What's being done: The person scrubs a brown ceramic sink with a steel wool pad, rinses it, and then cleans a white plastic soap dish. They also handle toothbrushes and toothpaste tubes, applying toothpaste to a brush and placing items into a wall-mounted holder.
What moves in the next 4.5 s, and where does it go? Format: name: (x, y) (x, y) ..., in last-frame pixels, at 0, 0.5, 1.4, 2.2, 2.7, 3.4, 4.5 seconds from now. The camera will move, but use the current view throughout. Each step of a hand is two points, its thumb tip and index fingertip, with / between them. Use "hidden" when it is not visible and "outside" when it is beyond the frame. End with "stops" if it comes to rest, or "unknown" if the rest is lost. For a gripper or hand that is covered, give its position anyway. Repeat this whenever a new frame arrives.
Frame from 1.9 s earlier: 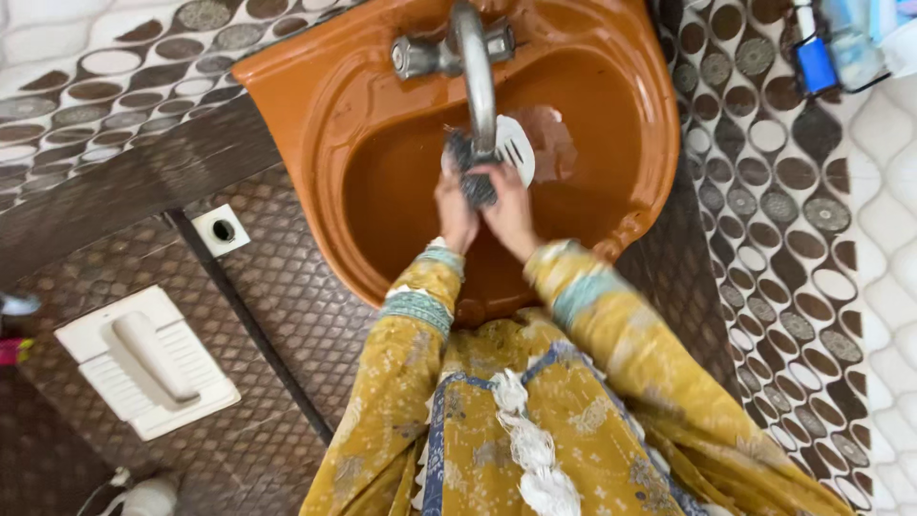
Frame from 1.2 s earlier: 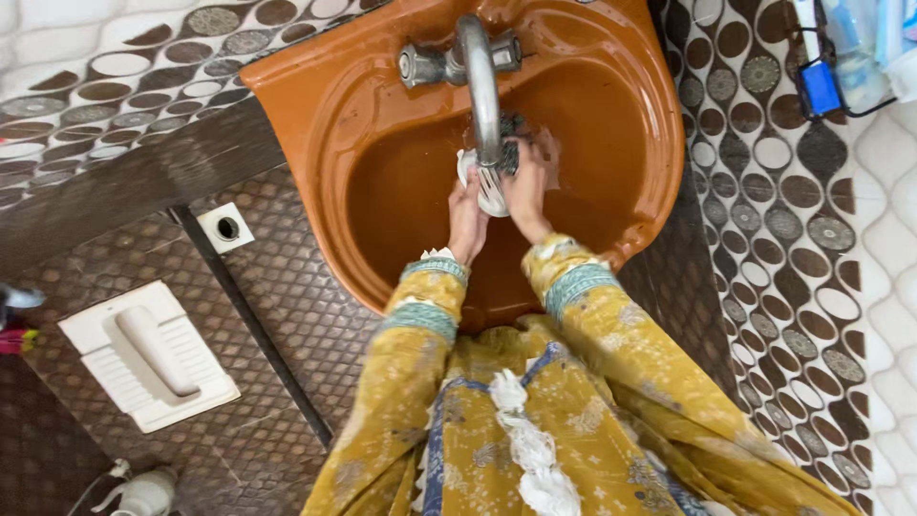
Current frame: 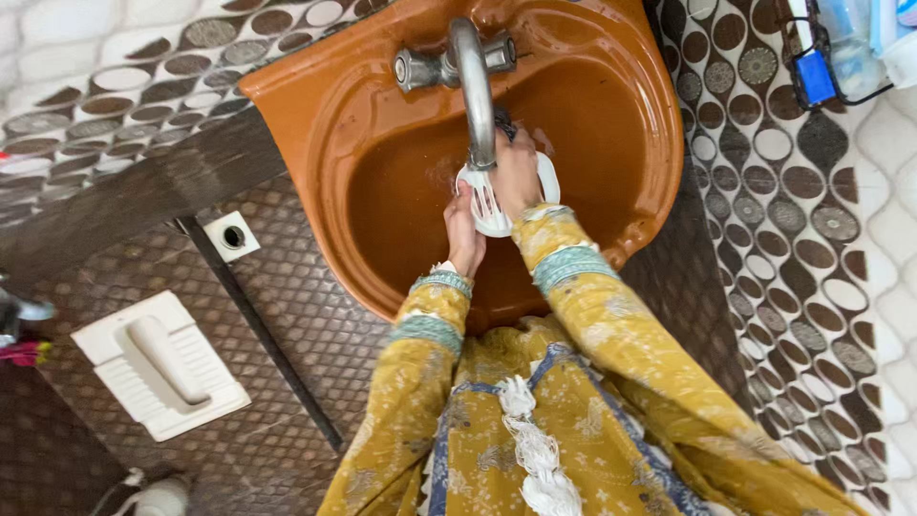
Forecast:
steel wool pad: (503, 126) (523, 156) (545, 144) (477, 187) (499, 176) (490, 192) (535, 189)
white slotted plastic soap dish: (499, 195) (486, 194) (487, 180) (485, 189) (479, 182) (500, 187) (461, 199)
left hand: (463, 185)/(474, 178) (454, 187)/(470, 176) (473, 199)/(474, 169) (457, 175)/(474, 168) (466, 183)/(455, 164) (471, 189)/(484, 178) (434, 171)/(454, 179)
right hand: (494, 161)/(491, 136) (508, 162)/(527, 139) (538, 182)/(546, 147) (466, 212)/(469, 177) (495, 189)/(494, 177) (478, 190)/(483, 174) (532, 188)/(535, 173)

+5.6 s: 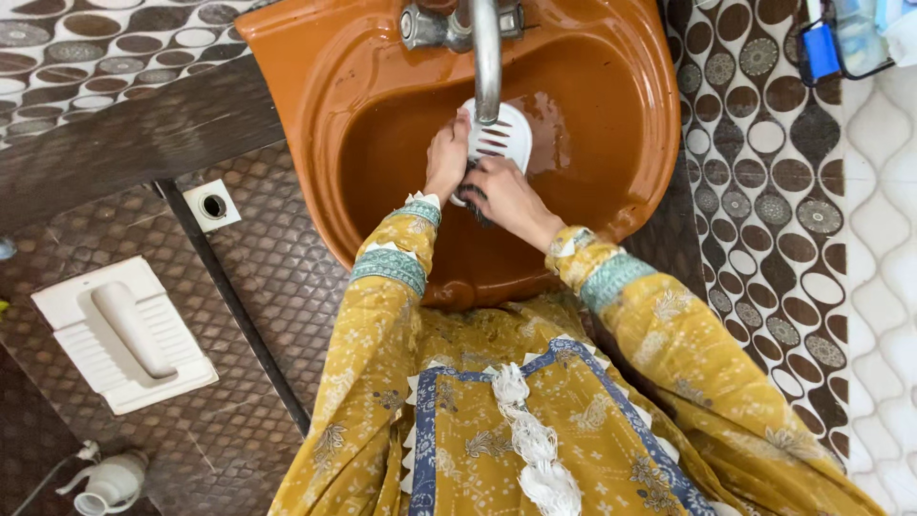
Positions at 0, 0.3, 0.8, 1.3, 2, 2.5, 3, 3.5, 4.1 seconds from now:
steel wool pad: (474, 199) (494, 146) (480, 131) (496, 178) hidden hidden (401, 108) stops
white slotted plastic soap dish: (491, 145) (488, 178) (464, 152) (499, 168) (436, 169) (504, 131) (494, 149) (464, 157) (415, 161)
white soap bar: hidden hidden hidden outside outside outside outside outside (416, 54)
left hand: (460, 109)/(463, 117) (458, 114)/(459, 135) (455, 136)/(439, 131) (495, 129)/(486, 129) (426, 137)/(436, 132) (481, 125)/(475, 126) (469, 149)/(480, 127) (428, 139)/(443, 137) (379, 157)/(392, 147)
right hand: (471, 196)/(470, 184) (480, 128)/(483, 113) (476, 115)/(490, 111) (512, 151)/(516, 142) (431, 133)/(422, 108) (561, 63)/(554, 78) outside outside (457, 87)/(449, 80)

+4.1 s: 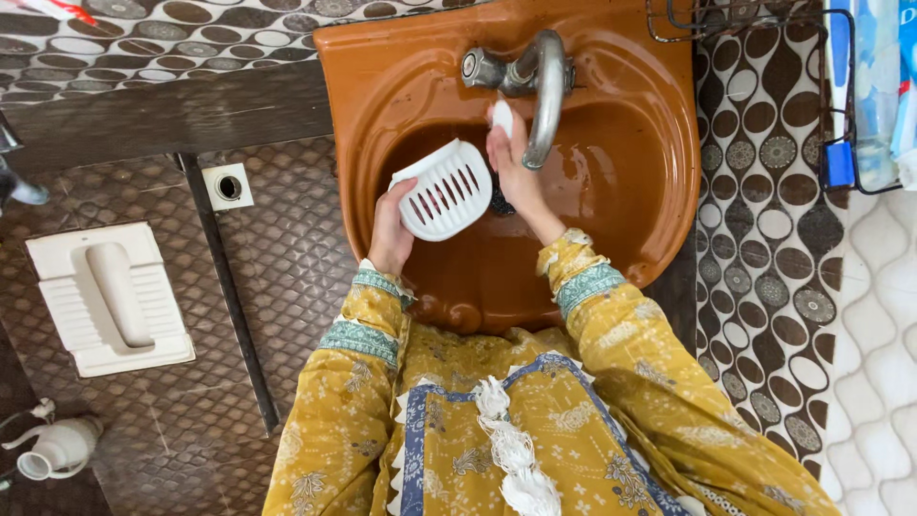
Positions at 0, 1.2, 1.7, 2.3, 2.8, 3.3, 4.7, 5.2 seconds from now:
white slotted plastic soap dish: (443, 191) (439, 213) (503, 193) (455, 191) (339, 156) outside outside outside
white soap bar: (502, 119) (430, 244) (485, 240) (418, 261) outside hidden hidden hidden
left hand: (410, 181)/(423, 174) (403, 203)/(414, 192) (470, 170)/(483, 162) (412, 176)/(428, 162) (284, 120)/(316, 105) outside outside outside
right hand: (497, 131)/(489, 122) (497, 147)/(497, 128) (553, 63)/(563, 48) (541, 106)/(568, 81) (390, 195)/(340, 178) outside outside outside

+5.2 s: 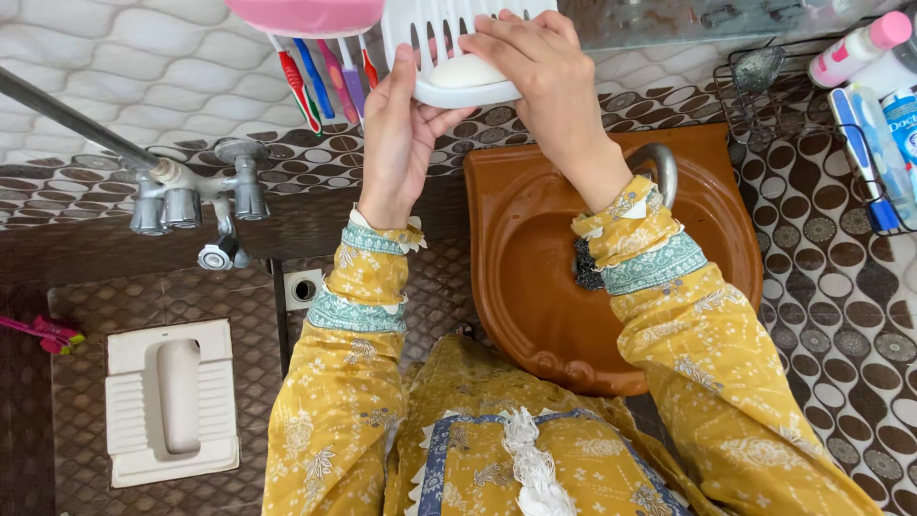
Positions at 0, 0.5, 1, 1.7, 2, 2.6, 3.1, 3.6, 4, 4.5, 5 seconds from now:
white slotted plastic soap dish: (464, 43) (462, 48) (462, 47) (468, 50) (473, 49) (475, 41) (469, 34) (474, 36) (476, 44) (466, 22) (471, 32)
white soap bar: (467, 72) (467, 73) (470, 69) (471, 76) (473, 79) (467, 74) (470, 61) (472, 67) (481, 83) (466, 52) (464, 65)
left hand: (398, 51)/(443, 50) (385, 49)/(437, 37) (394, 49)/(443, 43) (390, 33)/(426, 26) (385, 35)/(424, 24) (414, 68)/(448, 53) (391, 53)/(437, 39) (386, 49)/(433, 31) (414, 71)/(450, 62) (404, 43)/(446, 42) (402, 55)/(449, 55)

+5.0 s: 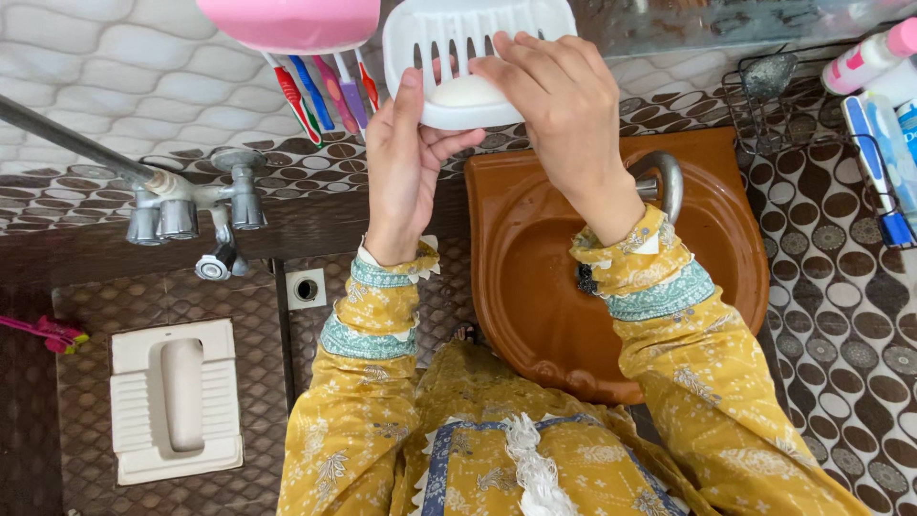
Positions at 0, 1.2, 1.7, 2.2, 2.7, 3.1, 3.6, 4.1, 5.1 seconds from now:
white slotted plastic soap dish: (477, 57) (467, 54) (462, 73) (457, 79) (460, 89) stops
white soap bar: (470, 92) (465, 88) (460, 114) (452, 121) (482, 104) stops
chrome tap knob: hidden hidden hidden hidden hidden (637, 187) (642, 183) (660, 186) (660, 186)
left hand: (404, 75)/(453, 71) (372, 60)/(436, 48) (355, 68)/(405, 38) (343, 113)/(419, 87) (529, 224)/(548, 226) (593, 243)/(603, 246) (585, 243)/(593, 241) (609, 240)/(612, 245) (546, 246)/(554, 241)
right hand: (515, 85)/(492, 60) (512, 88)/(488, 59) (514, 104)/(475, 66) (484, 126)/(453, 68) (584, 256)/(576, 254) (634, 184)/(632, 185) (637, 186)/(637, 174) (603, 232)/(588, 227) (619, 196)/(610, 187)

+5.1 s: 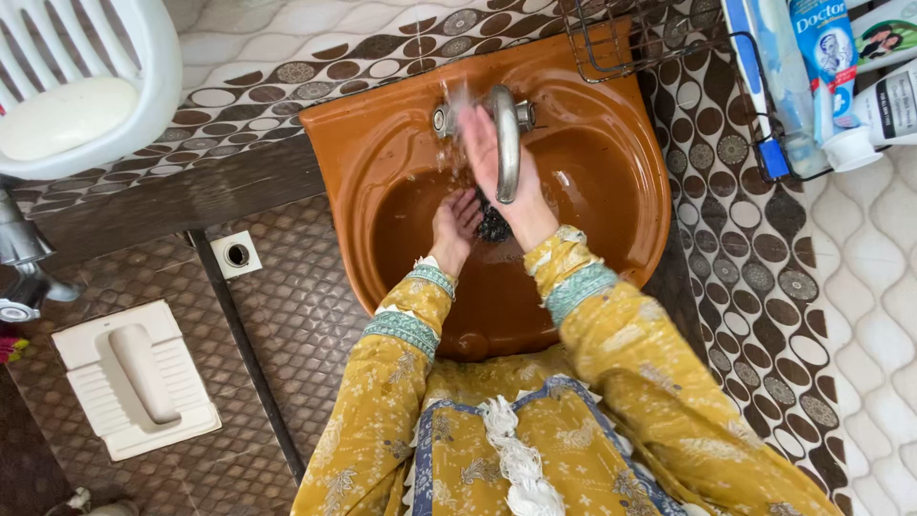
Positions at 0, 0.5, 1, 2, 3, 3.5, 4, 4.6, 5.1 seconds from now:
steel wool pad: (491, 221) (491, 221) (491, 221) (499, 211) (477, 200) (521, 218) (562, 152) (644, 25) (644, 25)
left hand: (452, 197)/(464, 189) (459, 187)/(472, 180) (464, 187)/(476, 180) (488, 188)/(479, 171) (420, 185)/(429, 172) (451, 198)/(459, 192) (479, 194)/(488, 190) (488, 188)/(500, 182) (490, 172)/(492, 180)
right hand: (499, 133)/(480, 126) (496, 170)/(485, 162) (516, 166)/(508, 157) (511, 180)/(489, 176) (469, 199)/(463, 166) (519, 240)/(521, 190) unknown

